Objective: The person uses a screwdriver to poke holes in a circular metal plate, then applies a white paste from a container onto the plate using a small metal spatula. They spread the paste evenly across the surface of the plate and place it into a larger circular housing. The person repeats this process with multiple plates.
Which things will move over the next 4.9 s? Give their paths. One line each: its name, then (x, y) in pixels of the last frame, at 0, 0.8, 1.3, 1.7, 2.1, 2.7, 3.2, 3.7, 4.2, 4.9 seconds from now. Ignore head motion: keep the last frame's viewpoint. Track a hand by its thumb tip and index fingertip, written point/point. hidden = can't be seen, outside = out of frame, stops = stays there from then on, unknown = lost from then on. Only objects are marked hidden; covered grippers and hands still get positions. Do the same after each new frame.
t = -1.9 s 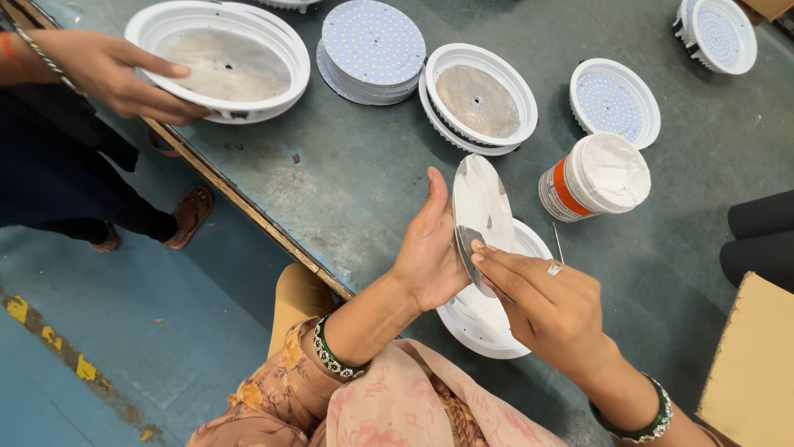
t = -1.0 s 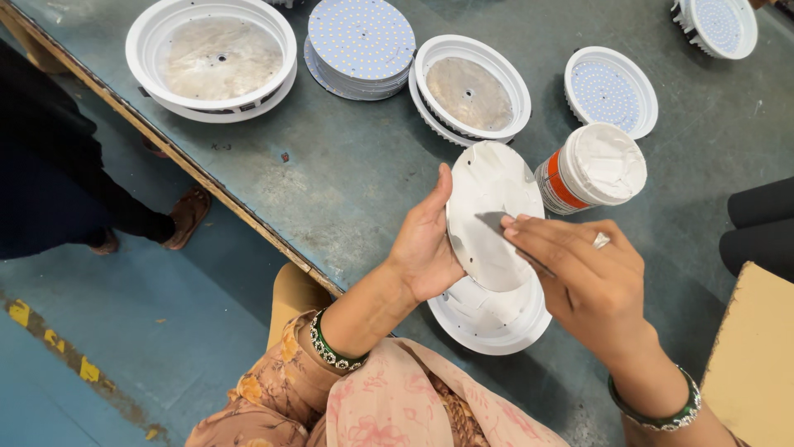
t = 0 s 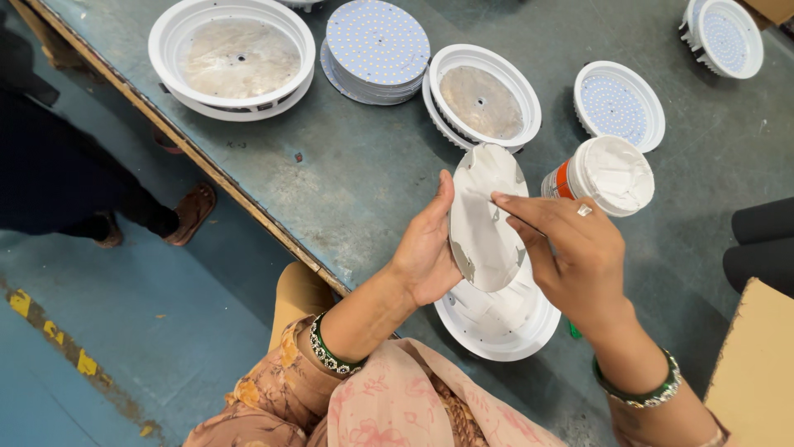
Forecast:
small metal spatula: (504, 210) (467, 236) (477, 250) (492, 254) (494, 276) (621, 284) (651, 299) (641, 302) (635, 307) (624, 307)
round metal LED plate: (489, 217) (480, 217) (483, 216) (485, 215) (477, 203) (483, 233) (506, 275) (492, 282) (498, 285) (598, 31)
white round lamp housing: (498, 296) (498, 296) (498, 296) (498, 296) (498, 296) (498, 296) (498, 296) (498, 296) (493, 288) (592, 27)
left hand: (439, 172)/(504, 176) (412, 160)/(494, 174) (417, 160)/(495, 169) (418, 159)/(494, 163) (415, 161)/(481, 155) (436, 186)/(481, 195) (512, 340)/(542, 312) (491, 332)/(501, 310) (454, 253)/(447, 236) (529, 27)/(527, 24)
right hand: (514, 218)/(504, 199) (496, 259)/(478, 247) (512, 269)/(488, 264) (521, 276)/(504, 267) (522, 307)/(501, 290) (640, 308)/(646, 302) (669, 313)/(673, 308) (657, 316)/(662, 309) (659, 319)/(657, 317) (644, 319)/(643, 313)

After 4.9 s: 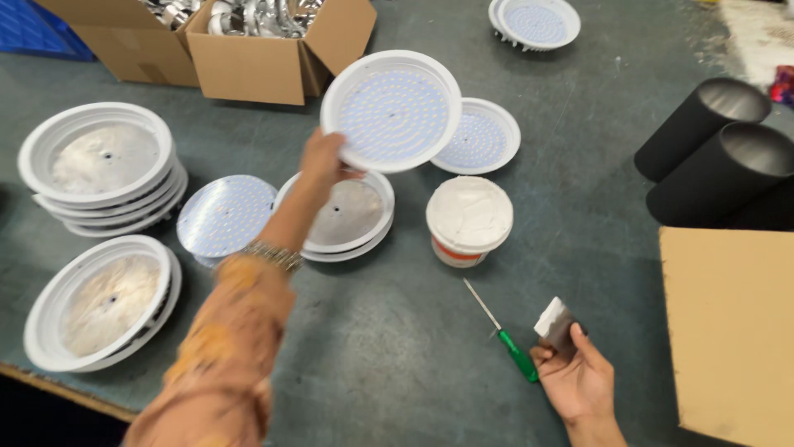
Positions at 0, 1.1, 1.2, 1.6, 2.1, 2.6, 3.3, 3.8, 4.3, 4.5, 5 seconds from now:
small metal spatula: (556, 325) (561, 330) (553, 328) (515, 235) (444, 204) (458, 216) (456, 245) (513, 228) (393, 332) (359, 350) (328, 353)
round metal LED plate: (393, 115) (453, 147) stops
white round lamp housing: (391, 112) (455, 144) stops
white round lamp housing: (339, 207) (331, 210) (325, 216) (330, 319) (341, 386) (350, 387) (356, 384) (355, 384) (357, 379) (361, 382) (353, 395)
left hand: (340, 139)/(343, 134) (349, 261)/(348, 244) (329, 250)/(332, 239) (300, 394)/(317, 379) outside/(297, 404) (306, 436)/(289, 403) (303, 427)/(286, 398) (301, 427)/(282, 397) (294, 347)/(285, 325) (304, 346)/(300, 337) (293, 367)/(290, 359)
right hand: (578, 329)/(573, 325) (581, 337)/(575, 331) (576, 333)/(571, 327) (523, 242)/(516, 228) (449, 204)/(443, 200) (465, 215)/(455, 211) (461, 246)/(452, 235) (519, 220)/(517, 218) (411, 332)/(403, 314) (367, 358)/(356, 344) (346, 369)/(330, 355)

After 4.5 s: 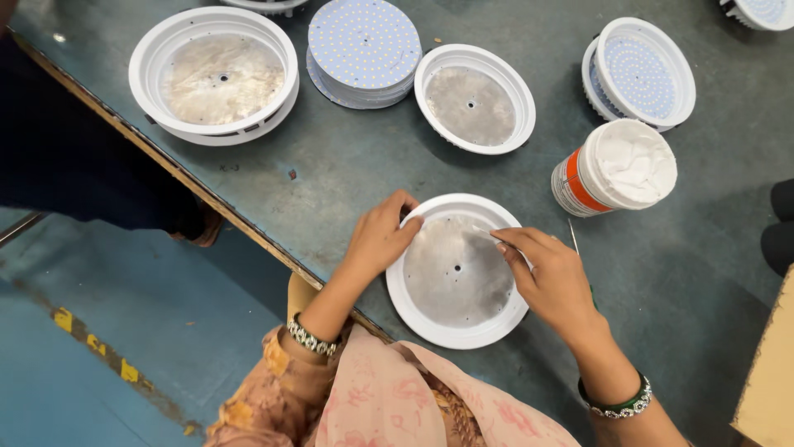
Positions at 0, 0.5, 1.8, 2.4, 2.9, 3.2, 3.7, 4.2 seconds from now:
small metal spatula: (495, 240) (460, 231) (469, 221) (451, 228) (431, 243) (412, 248) (411, 281) (441, 298)
left hand: (419, 217)/(413, 208) (408, 232)/(404, 224) (405, 230)/(415, 216) (402, 229)/(415, 214) (398, 229)/(413, 216) (399, 228)/(412, 216) stops
right hand: (501, 249)/(493, 233) (472, 252)/(463, 233) (481, 236)/(473, 223) (460, 236)/(459, 224) (432, 251)/(431, 239) (418, 261)/(416, 248) (435, 300)/(411, 286) (459, 324)/(438, 310)

